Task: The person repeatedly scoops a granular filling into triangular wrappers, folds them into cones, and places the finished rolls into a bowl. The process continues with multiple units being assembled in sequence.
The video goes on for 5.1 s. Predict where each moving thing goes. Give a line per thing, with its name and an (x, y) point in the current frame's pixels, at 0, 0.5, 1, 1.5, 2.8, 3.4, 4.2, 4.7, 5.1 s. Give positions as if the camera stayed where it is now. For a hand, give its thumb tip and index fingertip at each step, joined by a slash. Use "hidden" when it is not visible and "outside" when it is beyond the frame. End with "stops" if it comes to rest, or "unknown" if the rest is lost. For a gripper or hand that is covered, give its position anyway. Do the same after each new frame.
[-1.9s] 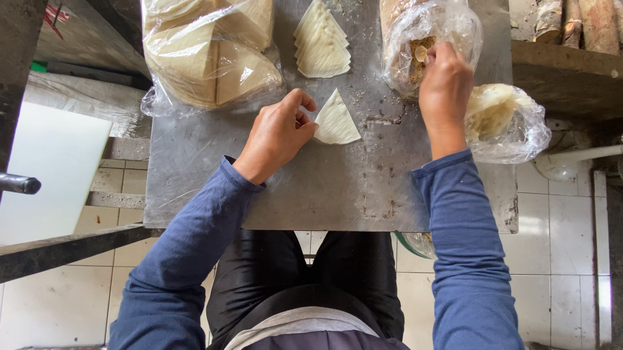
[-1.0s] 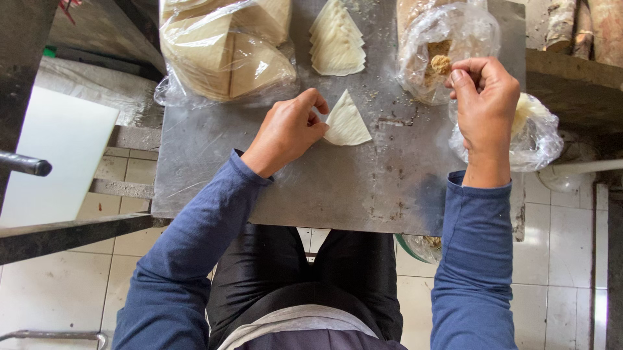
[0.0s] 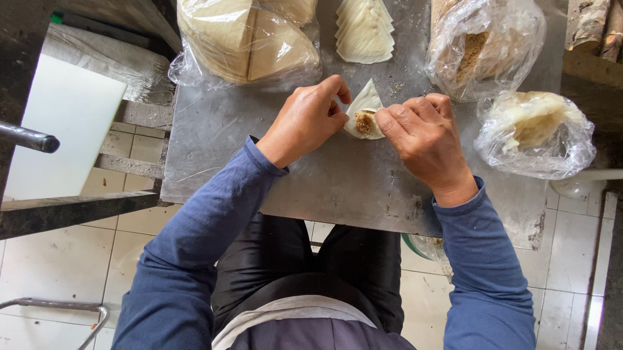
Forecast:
small white plastic spoon: (370, 111) (489, 66) (469, 76) stops
triangular pastry wrapper: (366, 115) (371, 116) (369, 113) (368, 112) (370, 103) (370, 106) (369, 97) (367, 94) (368, 91)
left hand: (345, 117)/(342, 98) (347, 116)/(347, 99) (353, 121)/(354, 105) (355, 123)/(357, 108) (358, 140)/(358, 120) (362, 110)/(357, 98) (361, 112)/(357, 103) (359, 98)/(355, 93) (357, 92)/(355, 86)
right hand: (383, 124)/(378, 113) (498, 81)/(498, 79) (389, 138)/(386, 124) (384, 123)/(379, 113) (375, 125)/(374, 118) (377, 118)/(376, 108) (367, 112)/(370, 105) (367, 103)/(369, 99) (371, 100)/(374, 95)

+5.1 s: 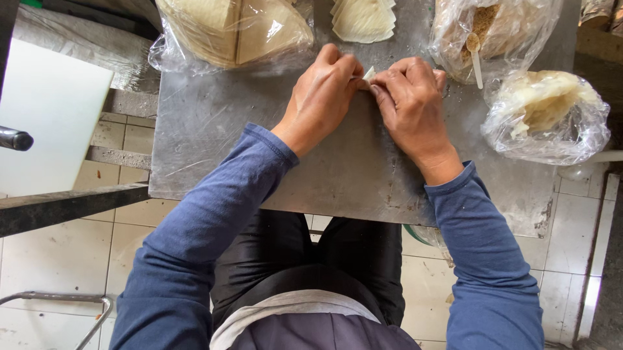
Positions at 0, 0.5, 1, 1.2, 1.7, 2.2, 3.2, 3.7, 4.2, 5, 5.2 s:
triangular pastry wrapper: (368, 79) (369, 89) (370, 87) (370, 87) (448, 250) hidden hidden hidden hidden hidden hidden
triangular pastry wrapper: hidden hidden hidden hidden (366, 25) (366, 25) (367, 14) (361, 8) outside outside outside
left hand: (356, 79)/(354, 73) (352, 92)/(354, 89) (350, 89)/(357, 80) (358, 89)/(358, 80) (353, 73)/(356, 61) (353, 71)/(354, 64) (333, 38)/(334, 8) (329, 30)/outside (333, 33)/outside (340, 65)/(356, 26) (341, 70)/(357, 29)
right hand: (371, 88)/(374, 82) (369, 98)/(374, 92) (369, 104)/(375, 69) (367, 92)/(369, 77) (453, 260)/(450, 241) (453, 223)/(470, 215) (359, 56)/(362, 38) (374, 9)/(378, 9) outside outside outside

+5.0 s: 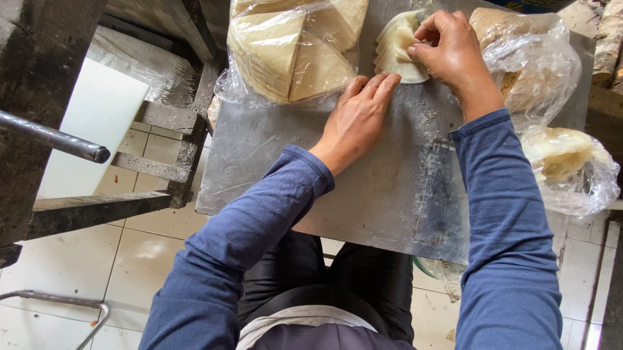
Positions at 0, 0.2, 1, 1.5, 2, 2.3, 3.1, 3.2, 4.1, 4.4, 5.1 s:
small white plastic spoon: (500, 115) (500, 115) (500, 115) (500, 115) (500, 115) (500, 115) (498, 105) (503, 99) (516, 97) (525, 107) (414, 143)
triangular pastry wrapper: (408, 43) (410, 44) (448, 25) (404, 137) (420, 144) (429, 145) (432, 147) (431, 147) (432, 149) (424, 149) (421, 147)
left hand: (375, 104)/(394, 74) (376, 108)/(394, 76) (382, 105)/(399, 82) (388, 127)/(387, 99) (383, 140)/(389, 109) (382, 140)/(387, 112) (382, 140)/(388, 119) (383, 139)/(388, 119) (383, 142)/(383, 121) stops
right hand: (413, 50)/(423, 35) (415, 38)/(422, 31) (462, 32)/(460, 29) (407, 143)/(406, 133) (414, 128)/(417, 126) (434, 118)/(440, 109) (495, 119)/(507, 114) (503, 113)/(510, 111) (521, 105)/(520, 103) (532, 118)/(533, 113) (422, 150)/(426, 145)

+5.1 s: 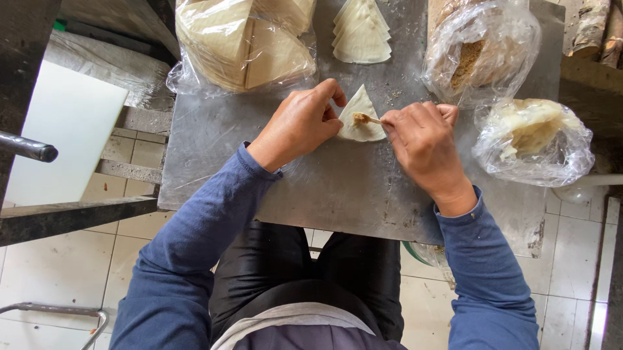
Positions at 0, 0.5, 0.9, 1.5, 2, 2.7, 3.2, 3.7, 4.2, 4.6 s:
small white plastic spoon: (369, 119) (375, 119) (385, 102) (476, 72) (461, 88) stops
left hand: (337, 122)/(337, 102) (336, 120)/(336, 101) (336, 120)/(338, 101) (343, 119)/(341, 103) (346, 123)/(345, 107) (349, 127)/(349, 110) (349, 134)/(347, 125) (350, 138)/(348, 124) (348, 119)/(348, 103) (352, 128)/(348, 120)
right hand: (382, 126)/(384, 120) (401, 126)/(394, 123) (407, 113)/(409, 112) (489, 92)/(486, 91) (382, 142)/(380, 132) (363, 131)/(364, 119) (360, 143)/(362, 129) (364, 135)/(366, 125) (368, 123)/(367, 113) (361, 131)/(362, 122)

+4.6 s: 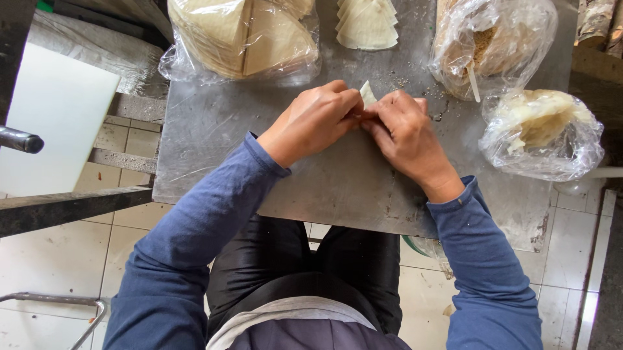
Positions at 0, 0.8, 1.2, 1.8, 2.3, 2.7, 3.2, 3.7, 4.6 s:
triangular pastry wrapper: (367, 99) (362, 96) (364, 95) (363, 98) (368, 91) (410, 98) hidden hidden hidden
triangular pastry wrapper: hidden hidden hidden hidden (367, 32) (367, 32) (367, 32) (367, 32) (356, 12)
left hand: (356, 121)/(352, 112) (344, 105)/(351, 100) (344, 99)/(350, 92) (343, 103)/(347, 96) (345, 94)/(356, 81) (359, 84)/(362, 68) (357, 77)/(358, 67) (332, 54)/(338, 37) (324, 33)/(326, 8)
right hand: (366, 124)/(367, 114) (363, 114)/(365, 105) (365, 103)/(368, 95) (365, 109)/(367, 99) (367, 106)/(373, 72) (410, 112)/(415, 102) (439, 259)/(439, 254) (532, 258)/(533, 254) (368, 27)/(365, 24)

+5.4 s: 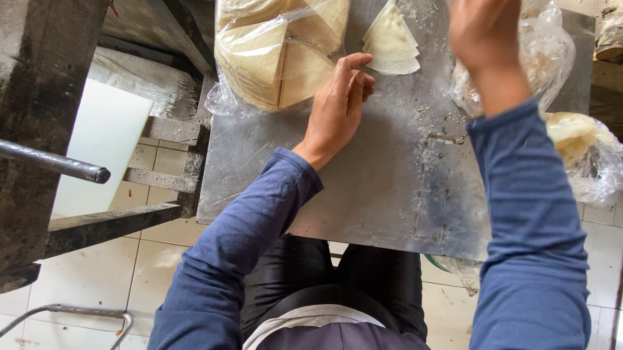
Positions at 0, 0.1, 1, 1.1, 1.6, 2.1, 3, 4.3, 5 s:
small white plastic spoon: hidden hidden hidden hidden hidden (508, 79) (527, 86) (404, 124) (491, 96)
triangular pastry wrapper: (416, 35) (420, 33) (402, 119) (401, 121) (399, 122) (400, 123) (399, 123) (393, 123) (393, 123)
left hand: (363, 75)/(367, 59) (365, 77)/(370, 61) (382, 122)/(379, 104) (380, 124)/(378, 107) (380, 123)/(380, 108) (380, 124)/(377, 110) (377, 127)/(372, 109) (370, 124)/(367, 108) (372, 118)/(369, 107)
right hand: outside (428, 49)/(421, 48) (504, 102)/(514, 98) (497, 107)/(512, 102) (529, 67)/(529, 66) (521, 91)/(520, 88) (543, 96)/(537, 86) (421, 132)/(417, 126) (513, 107)/(503, 110)

